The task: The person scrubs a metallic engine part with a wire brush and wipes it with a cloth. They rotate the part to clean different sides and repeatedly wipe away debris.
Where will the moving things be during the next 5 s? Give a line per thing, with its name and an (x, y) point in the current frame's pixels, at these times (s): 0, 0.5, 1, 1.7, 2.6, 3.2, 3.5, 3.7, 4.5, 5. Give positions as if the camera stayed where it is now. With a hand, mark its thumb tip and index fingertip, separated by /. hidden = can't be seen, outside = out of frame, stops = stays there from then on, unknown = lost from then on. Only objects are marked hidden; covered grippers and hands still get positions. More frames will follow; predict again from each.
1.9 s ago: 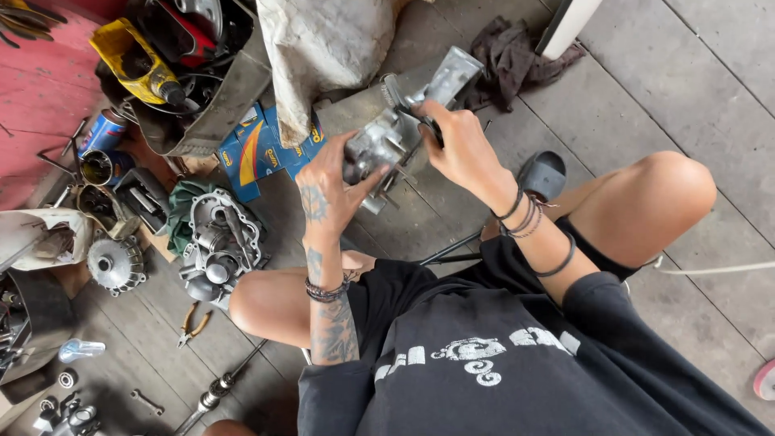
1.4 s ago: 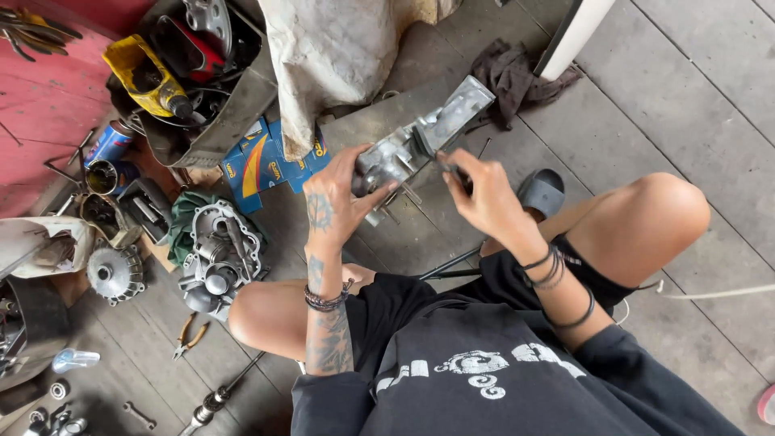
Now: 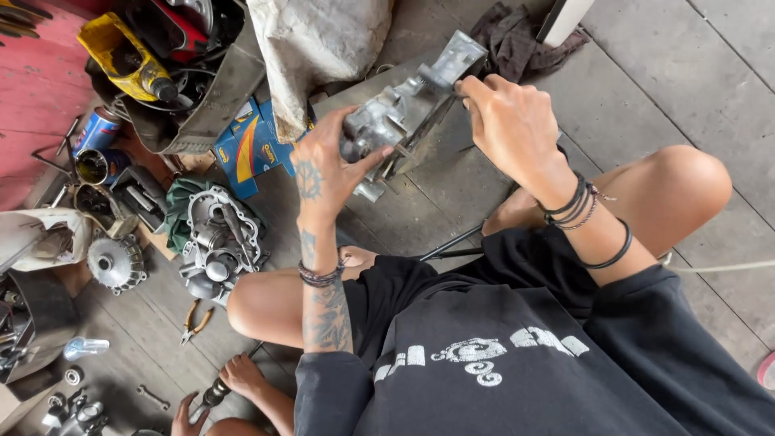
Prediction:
silver metal engine casing: (406, 109) (404, 97) (402, 105) (388, 107) (372, 146) (369, 143) (375, 143) (377, 148) (407, 152) (409, 158)
black-handled wire brush: (451, 87) (464, 93) (516, 20) (522, 117) stops
dark brown cleaning rag: (518, 46) (518, 46) (518, 46) (512, 32) (391, 80) (383, 102) (392, 112) (402, 110) (416, 159) (411, 87)
left hand: (394, 144)/(357, 105) (401, 146)/(356, 112) (395, 147)/(352, 116) (374, 162)/(331, 146) (391, 165)/(344, 144) (384, 165)/(338, 150) (386, 166)/(343, 142) (390, 172)/(347, 143) (416, 179)/(379, 150) (419, 187)/(381, 154)
right hand: (468, 117)/(462, 114) (469, 122)/(467, 128) (526, 38)/(524, 27) (502, 58)/(519, 60) (418, 120)/(423, 119) (403, 144)/(410, 148) (411, 142)/(402, 143) (420, 143)/(416, 149) (405, 145)/(405, 126) (436, 29)/(418, 42)

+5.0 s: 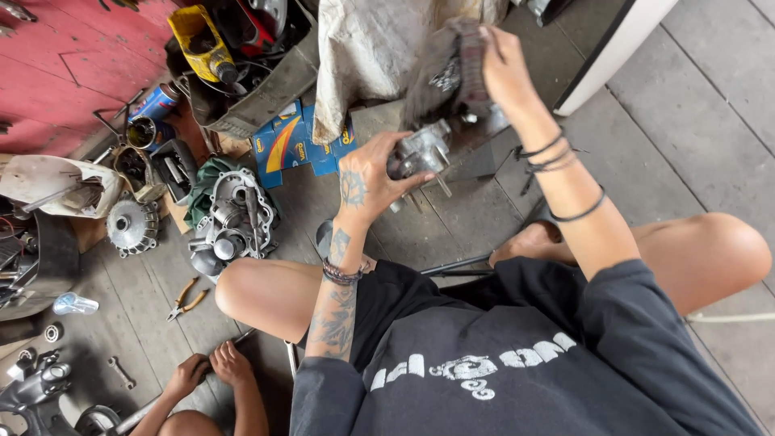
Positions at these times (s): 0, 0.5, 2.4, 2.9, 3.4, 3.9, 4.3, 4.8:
silver metal engine casing: (434, 145) (430, 139) (431, 120) (431, 121) (435, 133) (435, 131) (437, 131) (438, 123)
black-handled wire brush: (542, 148) (542, 148) (488, 22) (451, 69) (456, 81) (456, 87) (458, 92) (462, 76)
dark brown cleaning rag: (448, 75) (418, 104) (509, 85) (509, 85) hidden hidden hidden hidden
left hand: (438, 175)/(409, 138) (424, 162)/(396, 126) (394, 107)/(380, 94) (396, 91)/(378, 107) (410, 103)/(384, 116) stops
right hand: (477, 47)/(459, 56) (423, 104)/(426, 114) (487, 33)/(515, 44) (450, 94)/(479, 61) (454, 111)/(484, 75) (452, 118)/(479, 80) (455, 118)/(485, 78) (449, 121)/(486, 83)

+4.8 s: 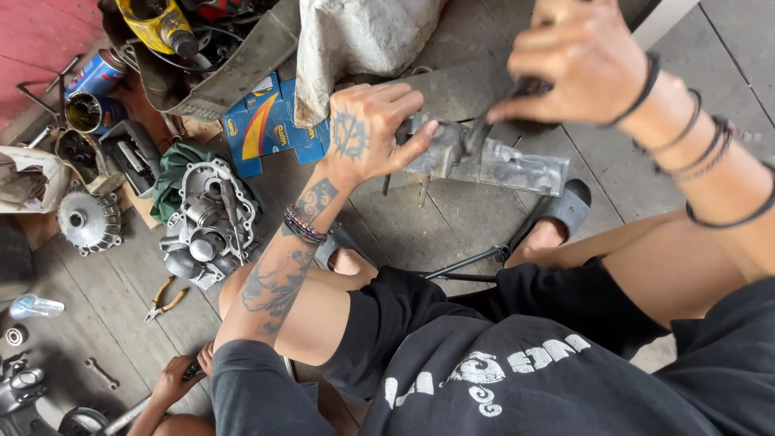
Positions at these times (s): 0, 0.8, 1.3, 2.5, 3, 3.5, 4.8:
silver metal engine casing: (472, 157) (476, 156) (475, 158) (483, 154) (484, 162) (486, 169) (484, 142)
black-handled wire brush: (509, 103) (509, 110) (508, 122) (511, 93) (514, 114) (515, 111) (534, 109)
right hand: (479, 146)/(524, 98) (480, 144)/(525, 101) (486, 149)/(513, 112) (487, 135)/(520, 97) (490, 137)/(517, 96) (496, 137)/(523, 102) (502, 106)/(539, 93)

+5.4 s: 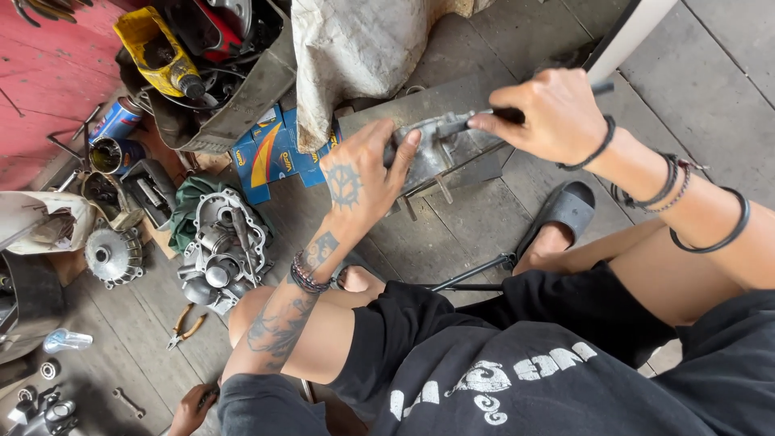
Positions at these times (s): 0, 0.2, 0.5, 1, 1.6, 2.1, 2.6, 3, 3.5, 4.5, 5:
silver metal engine casing: (454, 143) (448, 140) (453, 136) (447, 137) (459, 145) (450, 158) (453, 159) (457, 155) (463, 156) (463, 153) (455, 148)
black-handled wire brush: (503, 115) (472, 101) (461, 121) (458, 118) (471, 126) (453, 118) (463, 138) (468, 138) (467, 128) (486, 179) (489, 169)
left hand: (411, 129)/(385, 155) (410, 129)/(382, 156) (423, 133)/(393, 148) (424, 134)/(392, 147) (439, 141)/(407, 153) (440, 158)/(407, 160) (437, 158)/(403, 165) (438, 156)/(406, 164) (447, 167)/(411, 172) (430, 163)/(397, 164) (413, 161)/(385, 162)
right hand: (473, 112)/(516, 117) (484, 113)/(473, 89) (474, 142)/(475, 136) (467, 136)/(463, 130) (472, 141)/(466, 123) (463, 130)/(458, 113) (469, 142)/(463, 129) (471, 138)/(465, 127) (470, 139)/(462, 121) (489, 191)/(476, 175) (485, 173)/(477, 159)

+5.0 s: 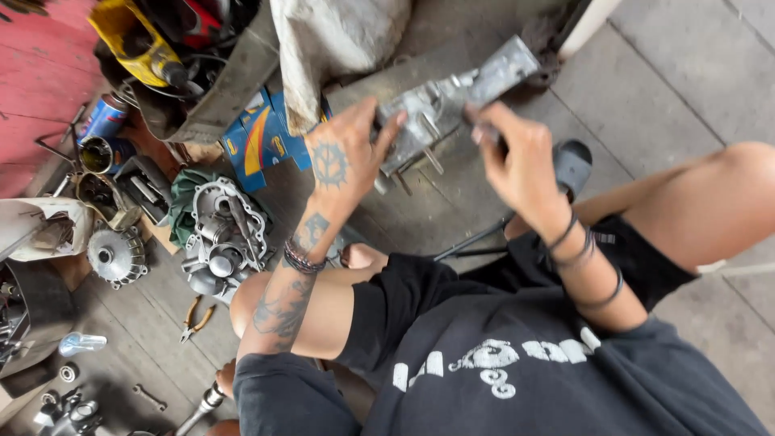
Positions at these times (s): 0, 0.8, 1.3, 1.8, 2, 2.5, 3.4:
silver metal engine casing: (446, 104) (440, 104) (445, 107) (425, 103) (409, 103) (418, 106) (449, 105)
black-handled wire brush: (482, 124) (450, 120) (466, 140) (436, 136) (425, 104) (455, 114) (484, 81)
left hand: (404, 122)/(376, 126) (400, 119)/(378, 112) (409, 117)/(384, 109) (376, 115)/(357, 109) (368, 116)/(352, 114) (385, 118)/(363, 111) (425, 128)/(395, 124)
right hand: (478, 128)/(468, 114) (463, 142)/(453, 143) (463, 149)/(456, 140) (436, 134)/(430, 122) (423, 119)/(420, 108) (454, 129)/(448, 114) (493, 115)/(468, 98)

